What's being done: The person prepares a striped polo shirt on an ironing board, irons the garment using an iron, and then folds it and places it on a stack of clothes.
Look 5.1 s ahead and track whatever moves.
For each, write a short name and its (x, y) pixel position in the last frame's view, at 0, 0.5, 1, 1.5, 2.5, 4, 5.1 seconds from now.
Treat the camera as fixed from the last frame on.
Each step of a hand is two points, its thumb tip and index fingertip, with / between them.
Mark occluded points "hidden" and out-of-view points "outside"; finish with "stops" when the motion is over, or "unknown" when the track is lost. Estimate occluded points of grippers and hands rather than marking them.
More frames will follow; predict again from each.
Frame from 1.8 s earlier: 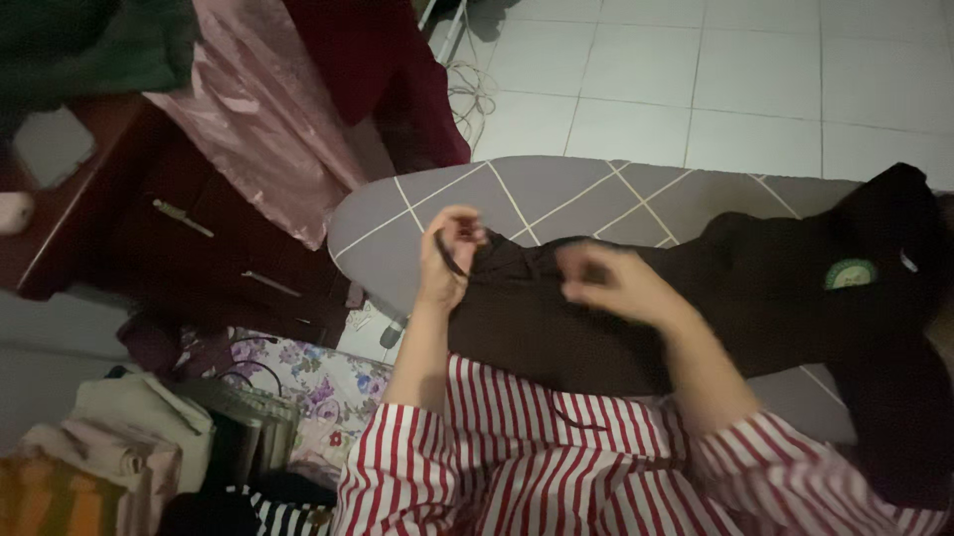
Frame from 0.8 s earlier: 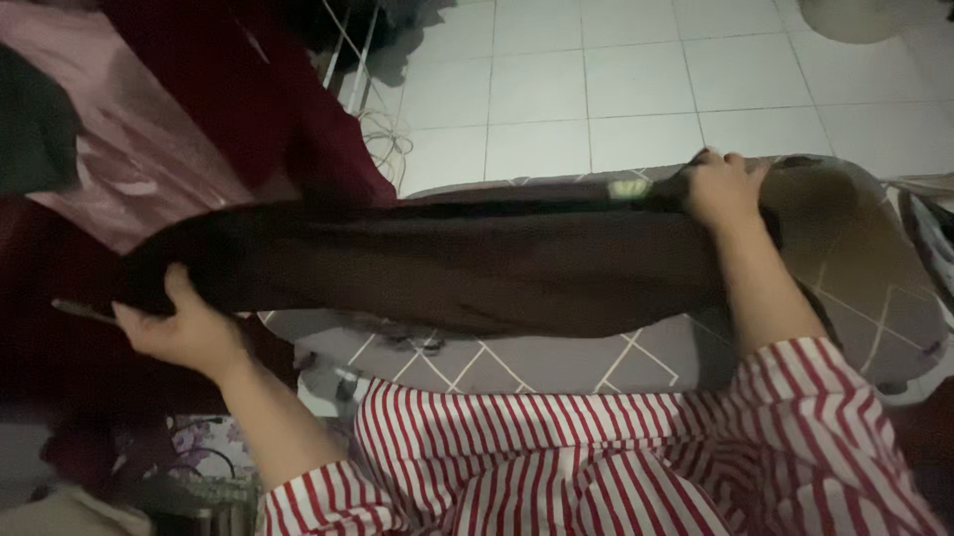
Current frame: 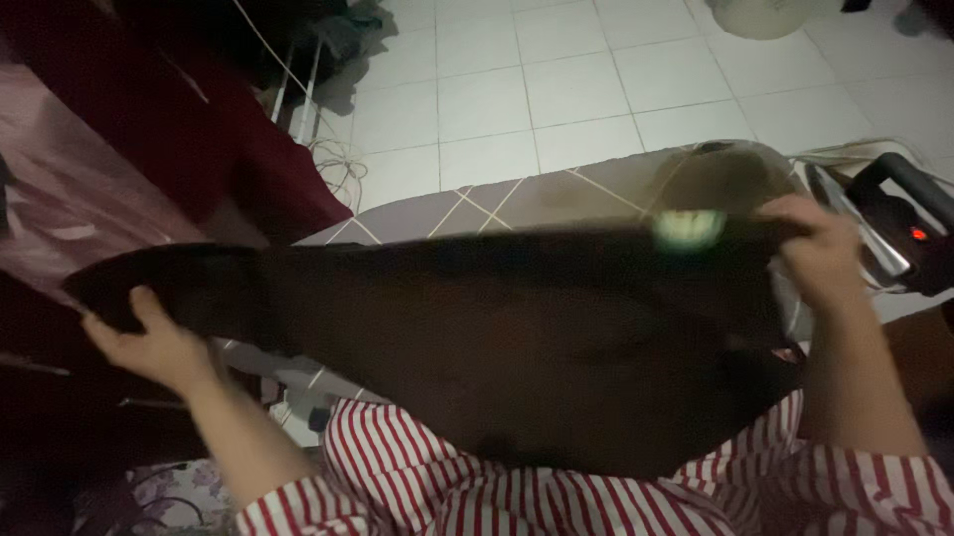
dark brown shirt with green patches: (499, 342) (558, 310) (547, 328) (558, 336) (558, 359) (556, 416) (573, 299)
left hand: (143, 296)/(90, 301) (199, 248)/(160, 239) (320, 320)/(292, 291) (326, 361)/(291, 348) (289, 410)/(274, 390) (393, 412)/(380, 403) (237, 214)/(227, 218)
right hand: (768, 245)/(751, 228) (885, 70)/(889, 54) (720, 220)/(778, 203) (757, 332)/(822, 342) (829, 353)/(855, 342) (635, 351)/(606, 331) (817, 92)/(827, 88)

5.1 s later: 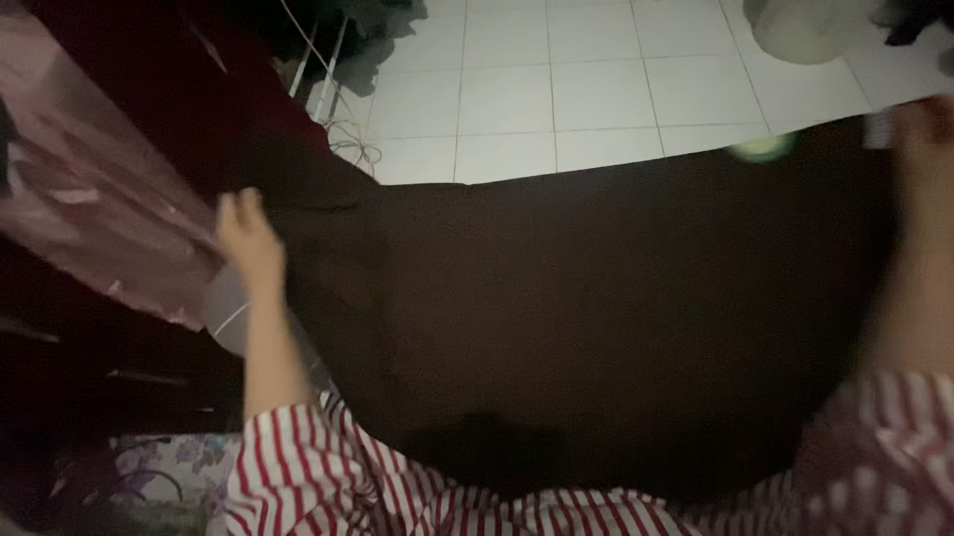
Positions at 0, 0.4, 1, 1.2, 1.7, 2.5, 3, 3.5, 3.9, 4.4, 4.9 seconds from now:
dark brown shirt with green patches: (589, 320) (545, 330) (566, 341) (576, 344) (573, 330) (561, 333) (540, 349) (548, 352) (545, 350) (537, 341) (543, 314)
black and silver clothes iron: (901, 273) (901, 273) (901, 273) (901, 273) (901, 273) (901, 273) (901, 273) (901, 273) (901, 273) (901, 273) (938, 273)
left hand: (247, 193)/(237, 195) (336, 228)/(311, 227) (318, 310)/(311, 301) (336, 369)/(347, 364) (314, 378)/(337, 357) (283, 407)/(292, 397) (264, 430)/(258, 439) (325, 282)/(297, 280) (330, 211)/(314, 217) (325, 212)/(300, 214) (317, 256)/(298, 249)
right hand: (879, 127)/(890, 124) (754, 192)/(786, 156) (775, 274)/(826, 237) (781, 355)/(835, 299) (822, 355)/(856, 343) (866, 372)/(856, 365) (796, 397)/(804, 417) (771, 252)/(810, 243) (747, 172)/(778, 172) (721, 207)/(745, 191) (894, 220)/(946, 208)

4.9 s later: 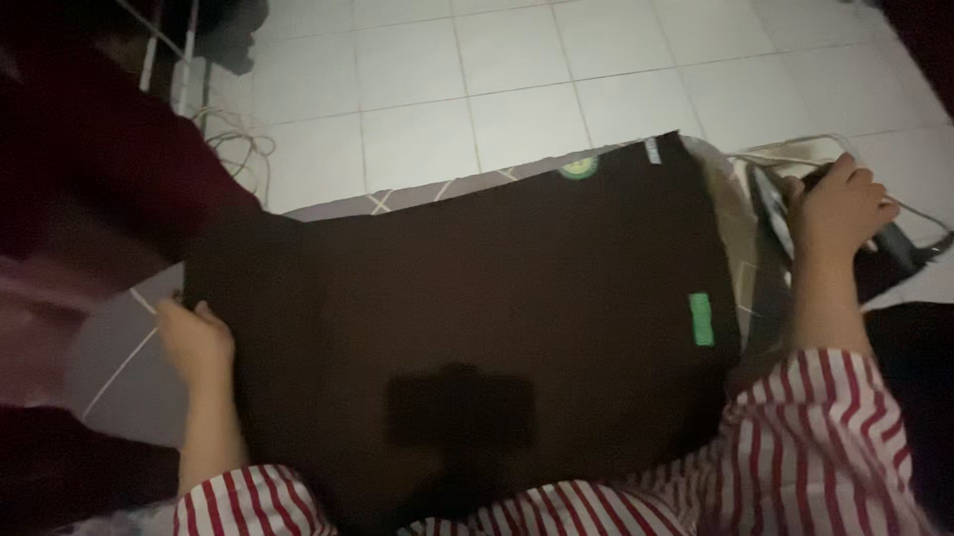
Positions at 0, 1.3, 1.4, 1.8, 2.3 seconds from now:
dark brown shirt with green patches: (470, 342) (452, 349) stops
black and silver clothes iron: (838, 235) (516, 197) (501, 200) (384, 233) (182, 307)
left hand: (203, 306)/(178, 302) (202, 289)/(200, 275) (200, 290)/(197, 276) (211, 287)/(201, 276) (248, 277)/(228, 250)
right hand: (795, 182)/(838, 166) (559, 236)/(580, 196) (551, 233)/(570, 189) (539, 207)/(570, 169) (432, 237)/(460, 208)

